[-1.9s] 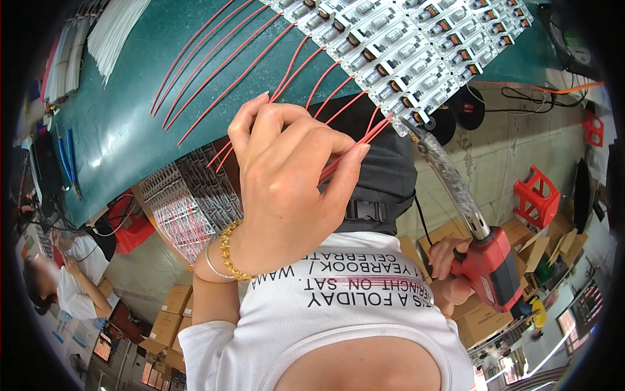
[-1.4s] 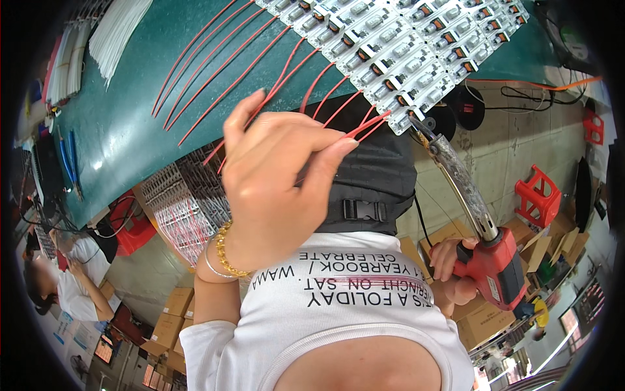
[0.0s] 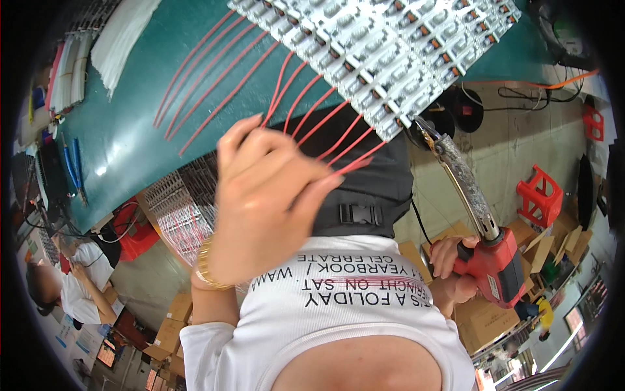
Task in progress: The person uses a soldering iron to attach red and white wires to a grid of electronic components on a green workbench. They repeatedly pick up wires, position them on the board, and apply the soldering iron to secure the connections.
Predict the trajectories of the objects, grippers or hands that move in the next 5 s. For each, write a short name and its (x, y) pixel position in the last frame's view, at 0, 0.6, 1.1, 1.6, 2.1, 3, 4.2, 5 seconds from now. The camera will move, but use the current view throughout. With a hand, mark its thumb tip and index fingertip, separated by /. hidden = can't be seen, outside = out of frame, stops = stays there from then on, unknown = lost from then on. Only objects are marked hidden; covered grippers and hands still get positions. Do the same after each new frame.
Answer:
red soldering gun: (490, 248) (519, 192) (545, 166) (482, 71) (424, 55) (468, 103) (489, 107) (461, 135)
small bunch of white wires: hidden hidden hidden (165, 19) (200, 36) (204, 43) (227, 45) (219, 45)
left hand: (326, 181)/(319, 179) outside (138, 19)/(132, 25) (160, 29)/(160, 37) (204, 38)/(195, 44) (212, 43)/(201, 48) (222, 56)/(217, 50) (224, 45)/(213, 49)
right hand: (472, 294)/(465, 230) (497, 250)/(490, 181) (497, 265)/(512, 149) (474, 225)/(431, 102) (434, 189)/(399, 114) (481, 267)/(432, 130) (485, 241)/(428, 160) (426, 263)/(416, 153)

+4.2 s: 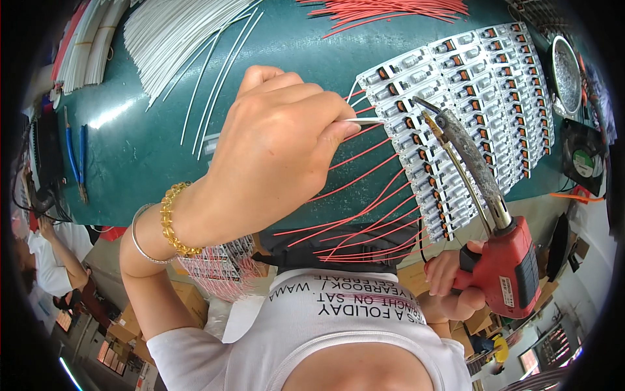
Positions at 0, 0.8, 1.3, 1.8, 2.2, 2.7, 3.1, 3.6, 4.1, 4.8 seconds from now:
red soldering gun: (503, 237) (481, 242) (485, 238) (493, 238) (493, 242) (479, 240) (487, 250) (486, 257) (486, 261) (477, 256)
small bunch of white wires: (353, 121) (345, 116) (341, 116) (344, 115) (367, 147) (362, 132) (359, 132) (379, 147) (378, 149) (373, 168)
left hand: (344, 129)/(342, 121) (349, 119)/(339, 119) (348, 117)/(336, 117) (348, 117)/(338, 114) (350, 149)/(346, 150) (367, 134)/(354, 136) (361, 133)/(351, 136) (375, 149)/(368, 157) (375, 146)/(367, 155) (376, 165)/(369, 168)
right hand: (481, 306)/(457, 248) (449, 310)/(449, 238) (462, 312)/(463, 241) (467, 311)/(455, 229) (472, 313)/(457, 234) (460, 309)/(449, 244) (459, 319)/(453, 239) (464, 333)/(461, 263) (460, 331)/(456, 260) (460, 320)/(450, 266)

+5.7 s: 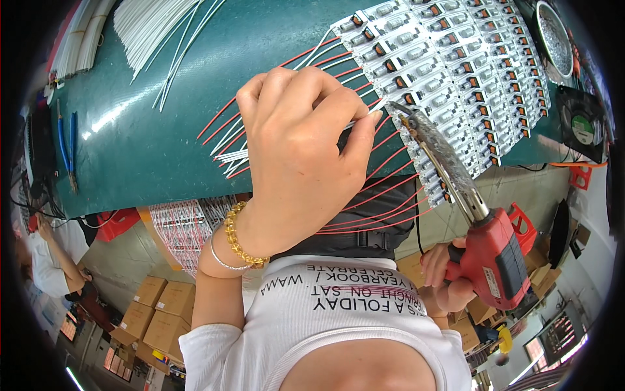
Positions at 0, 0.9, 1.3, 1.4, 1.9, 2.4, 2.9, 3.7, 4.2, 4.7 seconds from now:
red soldering gun: (483, 228) (490, 239) (478, 235) (477, 238) (483, 239) (484, 250) (477, 253) (470, 252) (491, 251) (505, 229)
small bunch of white wires: (359, 118) (376, 127) (367, 136) (366, 136) (365, 135) (392, 141) (390, 138) (399, 149) (398, 150) hidden
left hand: (361, 116)/(353, 117) (362, 129)/(363, 123) (370, 129)/(369, 132) (369, 127)/(369, 131) (368, 127)/(368, 129) (378, 142)/(379, 144) (377, 142)/(379, 145) (381, 154)/(385, 155) (383, 153)/(385, 155) (212, 34)/(202, 8)
right hand: (464, 308)/(458, 240) (473, 311)/(463, 236) (466, 304)/(452, 246) (466, 310)/(454, 248) (469, 305)/(457, 229) (466, 317)/(460, 247) (458, 318)/(453, 251) (459, 310)/(457, 256) (469, 313)/(465, 247) (485, 286)/(477, 226)

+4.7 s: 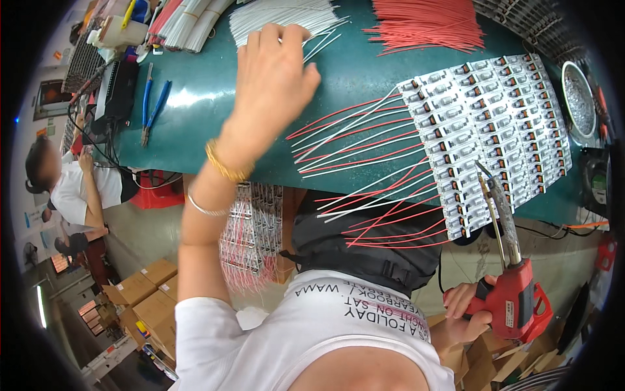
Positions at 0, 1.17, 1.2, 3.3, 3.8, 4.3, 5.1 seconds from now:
red soldering gun: (515, 273) (510, 281) (509, 288) hidden hidden (471, 323) (471, 325)
small bunch of white wires: hidden (355, 113) (369, 129) (415, 218) (420, 215) (422, 223) (430, 230)
left hand: (314, 66)/(312, 45) (337, 108)/(336, 103) (351, 130)/(347, 125) (412, 216)/(408, 219) (410, 218)/(412, 216) (413, 222)/(415, 223) (417, 231)/(426, 227)
right hand: (488, 324)/(490, 269) (479, 329)/(483, 277) (477, 333)/(483, 280) unknown

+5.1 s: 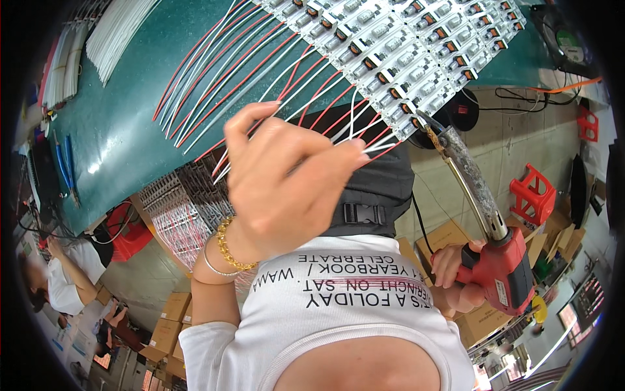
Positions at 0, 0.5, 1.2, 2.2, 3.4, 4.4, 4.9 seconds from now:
red soldering gun: (477, 241) (477, 243) (503, 238) (492, 23) (463, 5) hidden (572, 86)
small bunch of white wires: (361, 148) (366, 150) (372, 147) outside outside hidden hidden
left hand: (346, 157)/(351, 147) (355, 157)/(360, 151) (358, 162)/(362, 149) outside outside outside (142, 19)/(141, 12)

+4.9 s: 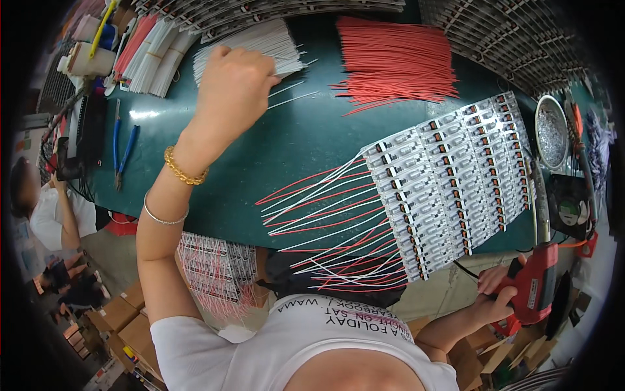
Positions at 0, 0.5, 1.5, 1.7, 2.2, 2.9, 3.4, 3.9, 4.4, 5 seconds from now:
red soldering gun: (539, 256) (518, 251) (501, 235) (497, 233) (496, 244) (493, 246) (496, 257) (483, 250) (492, 259) (481, 261)
small bunch of white wires: (277, 74) (381, 138) (394, 144) (390, 145) (394, 157) (396, 157) (410, 168) (406, 169) (400, 172) (407, 181)
left hand: (265, 82)/(266, 73) (376, 138)/(368, 135) (401, 147)/(388, 146) (399, 146)/(388, 145) (402, 156)/(392, 159) (405, 156)/(394, 158) (413, 166)/(403, 171) (409, 168)/(400, 171) (410, 170)/(401, 172) (412, 176)/(405, 181)
right hand: (512, 293)/(524, 251) (501, 314)/(487, 254) (490, 298)/(472, 250) (488, 295)/(475, 245) (489, 306)/(469, 254) (480, 300)/(469, 254) (483, 316)/(469, 262) (472, 307)/(460, 267) (479, 314)/(465, 262) (469, 313)/(461, 273)

